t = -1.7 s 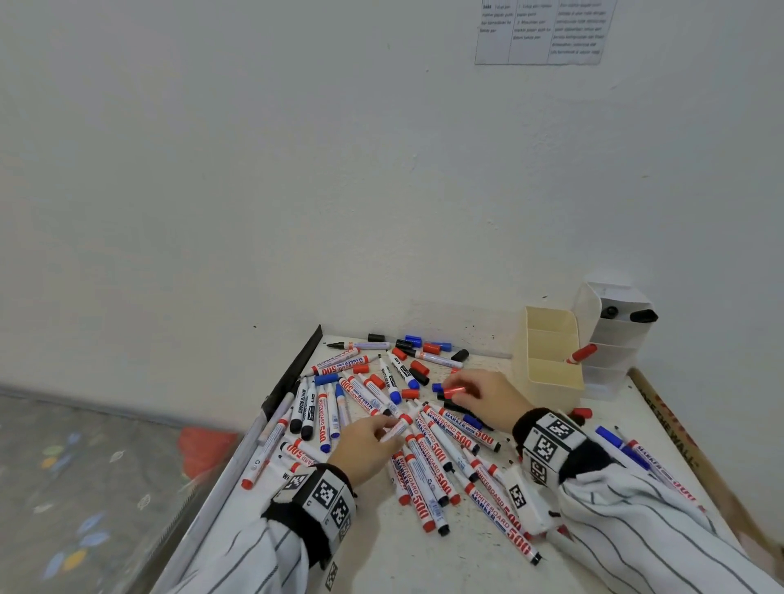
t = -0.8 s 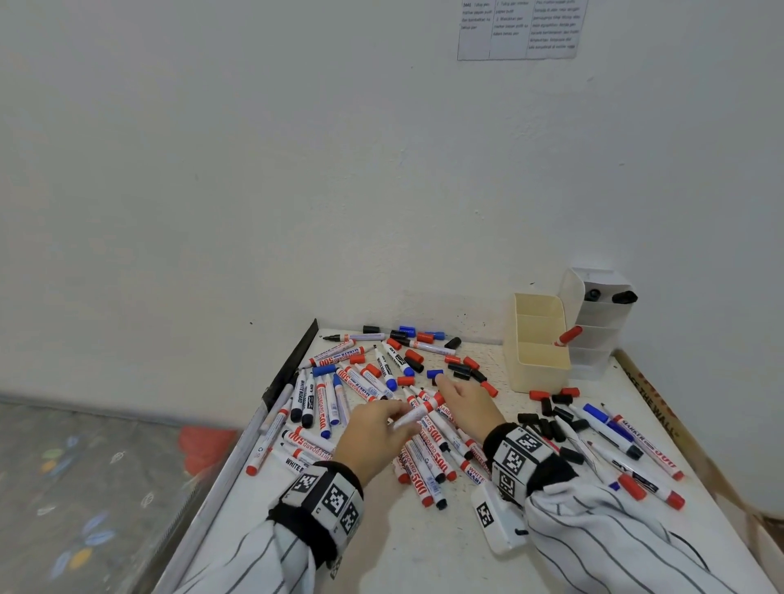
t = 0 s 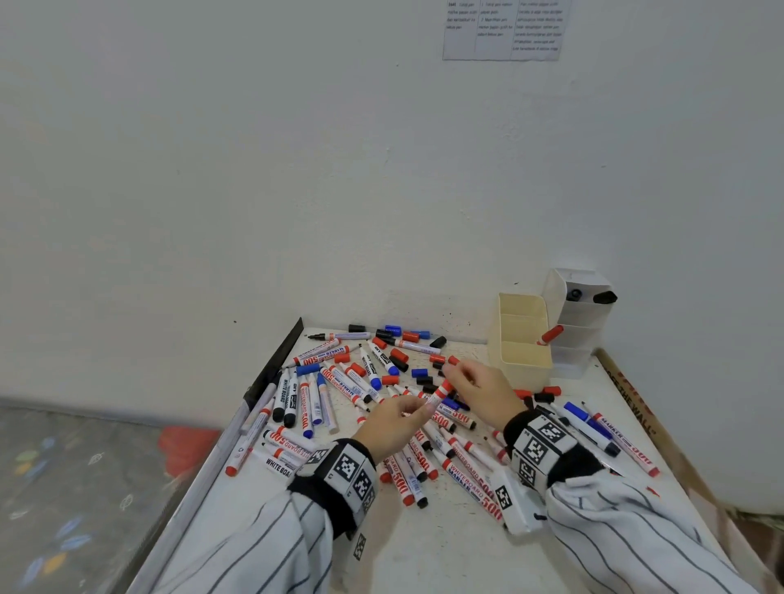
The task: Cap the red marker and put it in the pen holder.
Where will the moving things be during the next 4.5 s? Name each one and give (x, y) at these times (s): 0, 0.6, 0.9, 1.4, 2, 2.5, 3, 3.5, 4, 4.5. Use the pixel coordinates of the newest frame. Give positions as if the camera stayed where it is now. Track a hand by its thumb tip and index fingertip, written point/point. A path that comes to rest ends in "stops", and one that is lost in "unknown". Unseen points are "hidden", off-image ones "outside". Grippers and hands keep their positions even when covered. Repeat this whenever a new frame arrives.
red whiteboard marker: (432, 402) (548, 324) (542, 334) (535, 338) stops
red marker cap: (447, 386) (569, 311) (558, 325) (541, 335) (545, 329) stops
black whiteboard marker with red label: hidden (422, 428) (419, 426) (405, 408) (386, 396) (377, 391) (377, 401) (385, 408) (374, 401) (342, 400)
black marker cap: hidden hidden hidden hidden hidden hidden (469, 372) (418, 370) (403, 383) (363, 385)
left hand: (434, 401)/(435, 408) (425, 412)/(406, 412) (423, 414)/(409, 420) (410, 394)/(398, 408) (390, 400)/(383, 400) (375, 404)/(372, 397) (376, 411)/(371, 403) (379, 418)/(379, 405) (357, 400)/(368, 394) (339, 394)/(344, 419)
right hand: (443, 363)/(446, 385) (567, 310)/(566, 302) (552, 325)/(553, 323) (537, 335)/(534, 334) (467, 392)/(461, 386) (465, 390)/(458, 380) (462, 372)/(455, 364) (420, 372)/(413, 360) (397, 367)/(403, 383) (361, 359)/(368, 390)

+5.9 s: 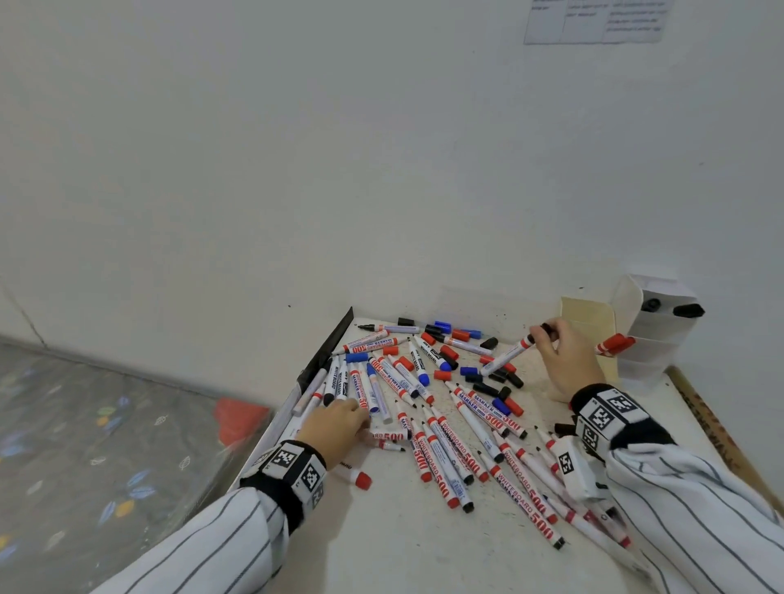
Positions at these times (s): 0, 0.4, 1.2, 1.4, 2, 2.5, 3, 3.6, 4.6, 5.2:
black whiteboard marker with red label: (510, 354) (611, 308) (601, 320) stops
black marker cap: (541, 332) (644, 297) (605, 313) stops
black whiteboard marker with red label: hidden (386, 381) (382, 360) (376, 361) (371, 366) (379, 372) (408, 371) (405, 366) (402, 394) (407, 380)
black marker cap: hidden hidden hidden hidden hidden (507, 393) (466, 365) (454, 376) (429, 381) (447, 365)
left hand: (372, 423)/(371, 414) (397, 375)/(392, 374) (383, 374)/(378, 363) (390, 374)/(385, 362) (386, 359)/(392, 361) (387, 374)/(386, 365) (394, 370)/(397, 366) (406, 374)/(398, 369) (399, 383)/(392, 418) (345, 439)/(346, 430)
right hand: (533, 326)/(536, 332) (648, 297)/(648, 287) (613, 330)/(610, 321) (578, 322)/(576, 316) (508, 387)/(506, 383) (513, 388)/(507, 386) (467, 367)/(456, 356) (457, 363)/(452, 383) (434, 353)/(434, 384) (447, 346)/(444, 366)

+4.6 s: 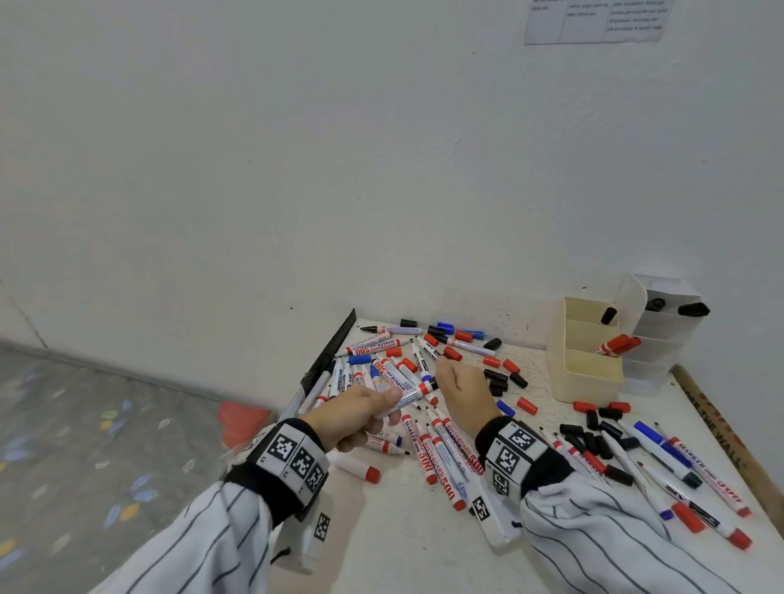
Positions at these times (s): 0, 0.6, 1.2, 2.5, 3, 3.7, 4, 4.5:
black whiteboard marker with red label: (405, 397) (411, 382) (453, 394) (608, 301) (604, 316) (609, 323) stops
black marker cap: (432, 383) (451, 367) (489, 373) (636, 292) (612, 307) (614, 315) stops
black whiteboard marker with red label: hidden hidden hidden (418, 375) (436, 370) (434, 384) (412, 389) (427, 384)
black marker cap: hidden hidden hidden hidden hidden hidden (506, 385) (489, 339)
left hand: (403, 385)/(396, 421) (348, 442)/(350, 433) (362, 429)/(369, 421) (416, 364)/(413, 364) (435, 359)/(432, 359) (433, 372)/(431, 373) (413, 374)/(414, 371) (429, 384)/(429, 380)
right hand: (438, 355)/(438, 387) (450, 348)/(447, 368) (482, 358)/(484, 376) (636, 290)/(635, 281) (624, 305)/(616, 299) (510, 377)/(494, 367) (504, 393)/(493, 385) (484, 350)/(483, 340)

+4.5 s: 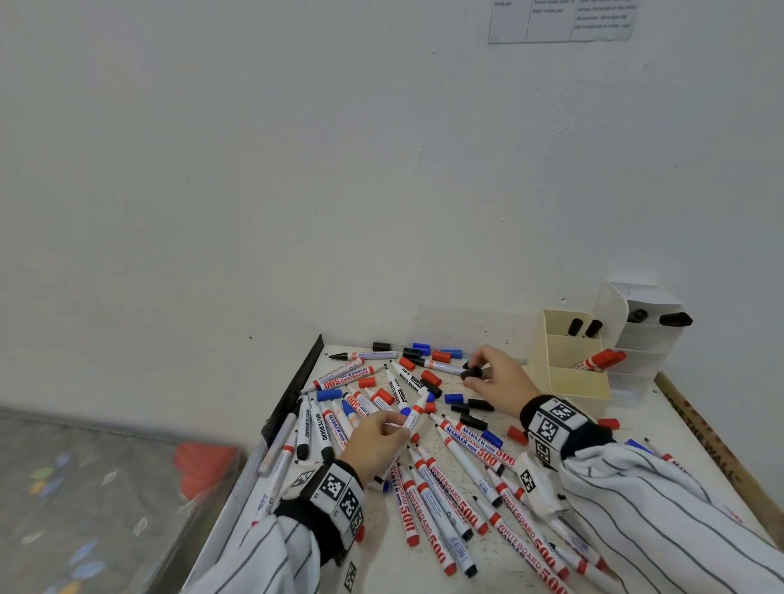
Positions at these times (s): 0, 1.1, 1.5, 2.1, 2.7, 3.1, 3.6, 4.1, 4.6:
black whiteboard marker with red label: (405, 429) (480, 414) (511, 388) (579, 306) (582, 324) (559, 334) stops
black marker cap: (472, 372) (505, 399) (539, 361) (621, 295) (594, 308) (564, 327) stops
black whiteboard marker with red label: hidden hidden hidden hidden hidden (460, 380) (456, 405) (441, 443) (451, 460)
black marker cap: hidden hidden hidden hidden hidden hidden (589, 448) (578, 426) (496, 440)
left hand: (407, 424)/(408, 417) (481, 407)/(485, 420) (491, 391)/(494, 403) (475, 433)/(474, 429) (482, 425)/(466, 425) (467, 402)/(466, 395) (458, 412)/(454, 407) (442, 447)/(442, 430) (439, 459)/(444, 438)
right hand: (465, 379)/(464, 368) (495, 369)/(503, 400) (522, 340)/(526, 359) (620, 290)/(616, 283) (585, 308)/(585, 305) (578, 329)/(571, 323) (591, 467)/(579, 449) (572, 440)/(571, 418) (492, 444)/(492, 429)

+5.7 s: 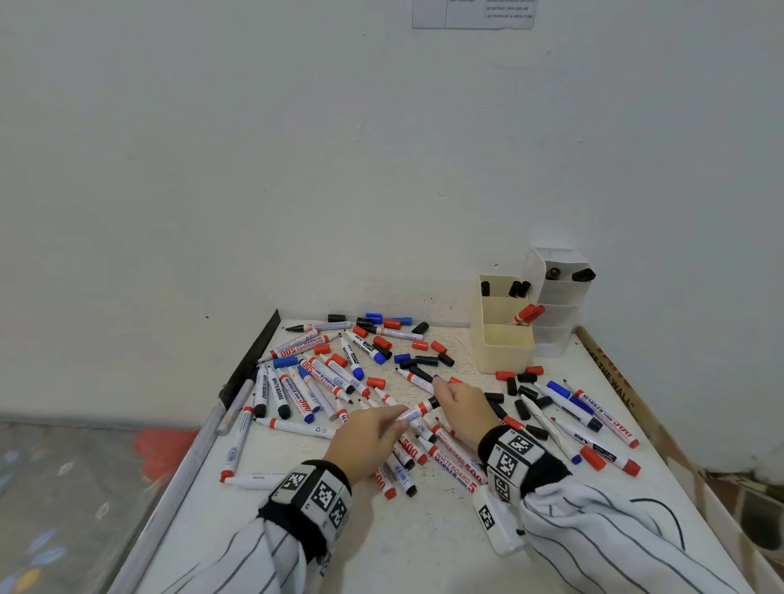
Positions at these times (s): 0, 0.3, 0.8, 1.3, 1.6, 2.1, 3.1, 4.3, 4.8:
black whiteboard marker with red label: (412, 415) (417, 405) (435, 400) (488, 324) (505, 289) (514, 277) (510, 291) stops
black marker cap: (435, 402) (436, 391) (449, 388) (523, 303) (535, 276) (531, 257) (517, 280) stops
black whiteboard marker with red label: (416, 381) (416, 381) (416, 381) (448, 396) (448, 399) (436, 388) (412, 365) (396, 407) (385, 413)
black marker cap: hidden hidden hidden hidden hidden hidden hidden (435, 385) (413, 398)
left hand: (407, 414)/(407, 398) (417, 399)/(423, 422) (440, 395)/(437, 424) (443, 389)/(440, 376) (446, 399)/(443, 387) (441, 387)/(433, 388) (418, 373)/(405, 350) (395, 413)/(399, 397) (385, 416)/(387, 399)
right hand: (434, 376)/(448, 409) (434, 364)/(443, 396) (441, 369)/(451, 391) (515, 303)/(511, 300) (530, 275)/(529, 268) (531, 256)/(525, 249) (504, 359)/(497, 355) (439, 386)/(431, 371) (418, 393)/(413, 392)

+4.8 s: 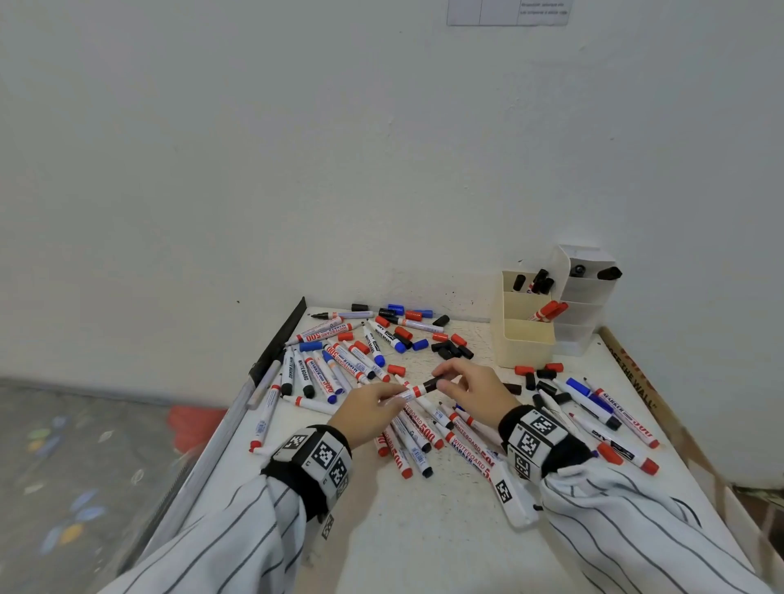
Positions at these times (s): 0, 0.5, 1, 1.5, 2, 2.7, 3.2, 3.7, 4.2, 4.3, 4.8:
black whiteboard marker with red label: (405, 396) (416, 395) (427, 388) (445, 375) (477, 326) (529, 275) (525, 281) (522, 287) stops
black marker cap: (432, 383) (443, 382) (446, 375) (481, 356) (510, 307) (545, 256) (540, 265) (536, 274) stops
black whiteboard marker with red label: hidden hidden hidden (420, 454) (405, 437) (389, 372) (390, 369) (373, 375) (362, 380) stops
left hand: (405, 399)/(407, 384) (415, 397)/(415, 407) (425, 393)/(428, 405) (411, 418)/(389, 416) (407, 400)/(386, 412) (395, 356)/(387, 367) (394, 357)/(388, 360) (376, 360)/(370, 363) (364, 366)/(359, 369) stops
right hand: (438, 379)/(433, 378) (443, 358)/(447, 387) (441, 354)/(446, 381) (477, 336)/(485, 361) (501, 301)/(504, 308) (547, 256)/(549, 249) (526, 288)/(524, 284) (462, 406)/(453, 396) (452, 365)/(447, 353) (451, 356)/(445, 351) (461, 350)/(459, 346)

